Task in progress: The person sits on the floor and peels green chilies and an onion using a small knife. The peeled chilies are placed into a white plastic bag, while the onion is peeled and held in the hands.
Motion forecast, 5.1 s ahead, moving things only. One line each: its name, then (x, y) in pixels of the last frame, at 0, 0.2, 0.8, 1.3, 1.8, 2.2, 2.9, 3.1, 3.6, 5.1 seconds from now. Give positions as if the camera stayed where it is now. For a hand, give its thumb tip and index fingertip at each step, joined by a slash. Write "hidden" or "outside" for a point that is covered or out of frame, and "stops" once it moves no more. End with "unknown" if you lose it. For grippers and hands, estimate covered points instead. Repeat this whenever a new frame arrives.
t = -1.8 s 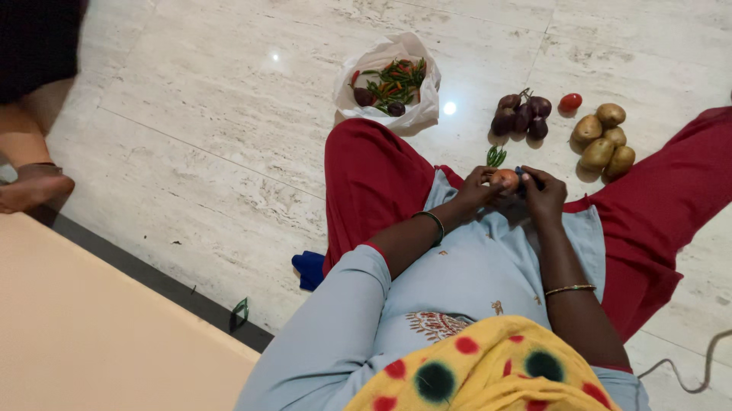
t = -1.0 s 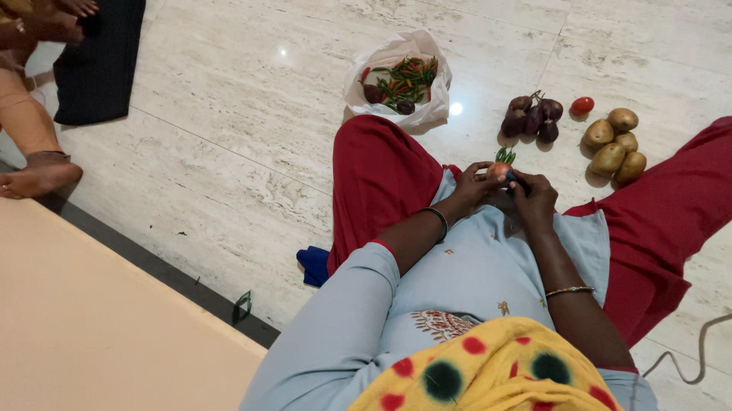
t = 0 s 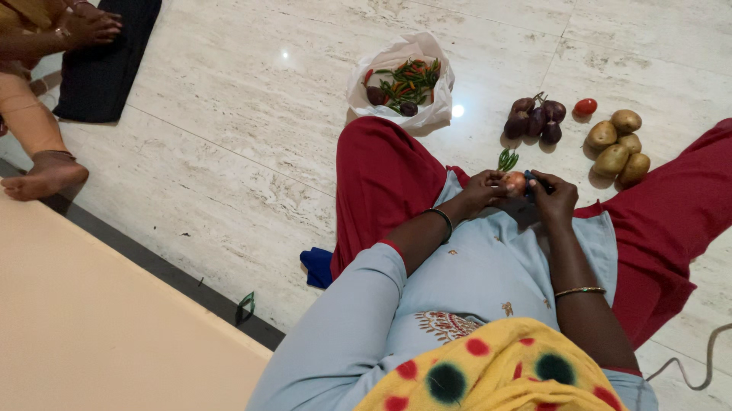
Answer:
reddish onion: (514, 184) (505, 178) (504, 179) (510, 182) (520, 186) (504, 183) (500, 182) (510, 194) (498, 182) (511, 184)
small blue and black knife: (532, 178) (521, 181) (521, 182) (529, 180) (538, 178) (524, 185) (520, 184) (529, 189) (517, 185) (531, 180)
right hand: (532, 182)/(535, 171) (520, 186)/(524, 174) (519, 188)/(523, 177) (527, 184)/(531, 173) (537, 181)/(538, 173) (522, 189)/(527, 180) (520, 190)/(525, 177) (529, 189)/(530, 180) (516, 191)/(519, 179) (530, 183)/(533, 171)

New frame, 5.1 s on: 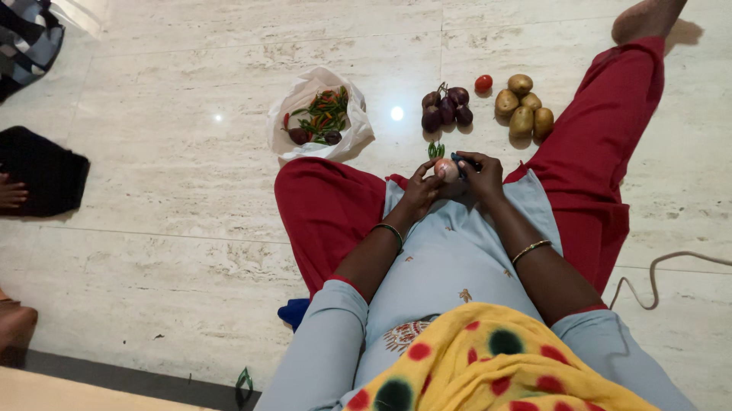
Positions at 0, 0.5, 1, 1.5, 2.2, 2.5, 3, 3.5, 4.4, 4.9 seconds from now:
right hand: (461, 163)/(459, 152) (454, 168)/(452, 157) (448, 173)/(449, 161) (458, 165)/(457, 157) (451, 170)/(451, 159) (461, 165)/(460, 156) (454, 168)/(454, 157) (448, 173)/(449, 158) (457, 166)/(456, 158) (457, 168)/(455, 159)

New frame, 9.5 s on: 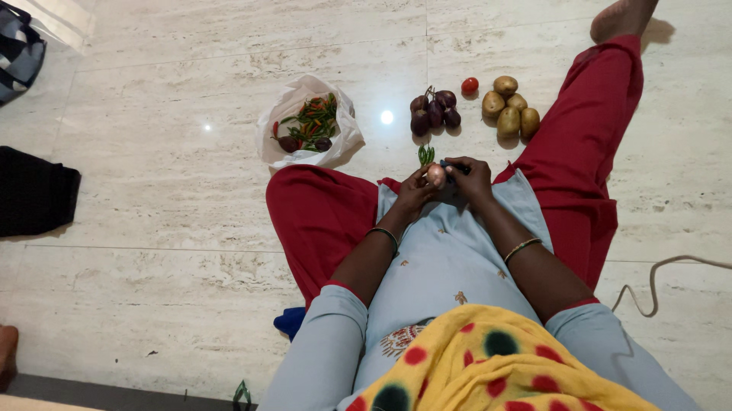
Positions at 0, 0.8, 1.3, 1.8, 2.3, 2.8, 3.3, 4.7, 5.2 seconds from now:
left hand: (438, 181)/(435, 165) (436, 179)/(434, 164) (434, 175)/(428, 165) (424, 173)/(423, 164) (442, 184)/(440, 169) (441, 184)/(439, 165) (435, 177)/(428, 162) (441, 185)/(433, 166) (429, 172)/(426, 164)

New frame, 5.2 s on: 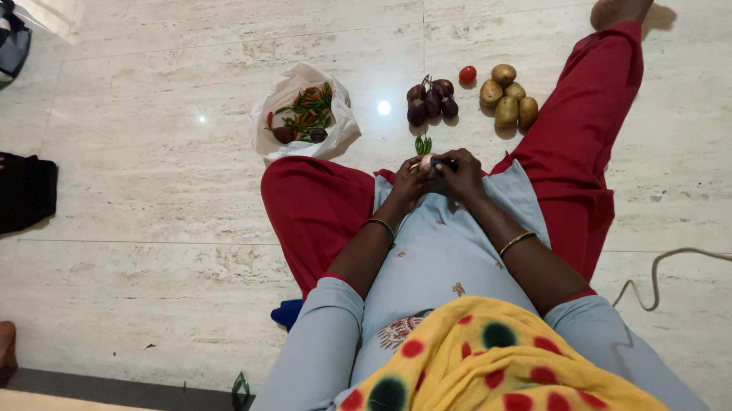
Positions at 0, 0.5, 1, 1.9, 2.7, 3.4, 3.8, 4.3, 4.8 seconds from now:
small blue and black knife: (440, 162) (441, 160) (449, 155) (449, 148) (444, 157) stops
left hand: (428, 166)/(425, 157) (424, 160)/(427, 154) (436, 172)/(429, 151) (435, 163)/(429, 142) (436, 165)/(429, 145) (438, 164)/(432, 150) (436, 161)/(431, 149) stops
right hand: (440, 165)/(440, 156) (441, 163)/(441, 155) (448, 156)/(448, 149) (451, 148)/(449, 141) (445, 161)/(441, 150) stops

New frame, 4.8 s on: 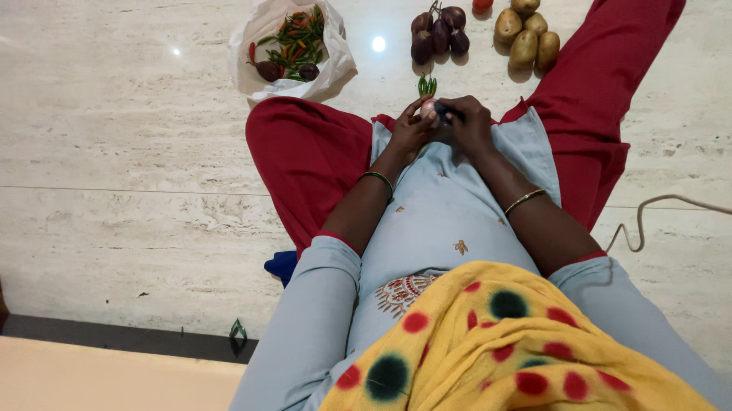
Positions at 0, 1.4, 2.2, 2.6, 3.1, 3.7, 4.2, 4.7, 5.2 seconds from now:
left hand: (434, 114)/(430, 96) (429, 108)/(421, 94) (427, 109)/(423, 93) (436, 119)/(427, 93) (441, 120)/(436, 94) (445, 130)/(442, 103) (433, 118)/(425, 104) (429, 110)/(425, 104) (429, 110)/(435, 104)

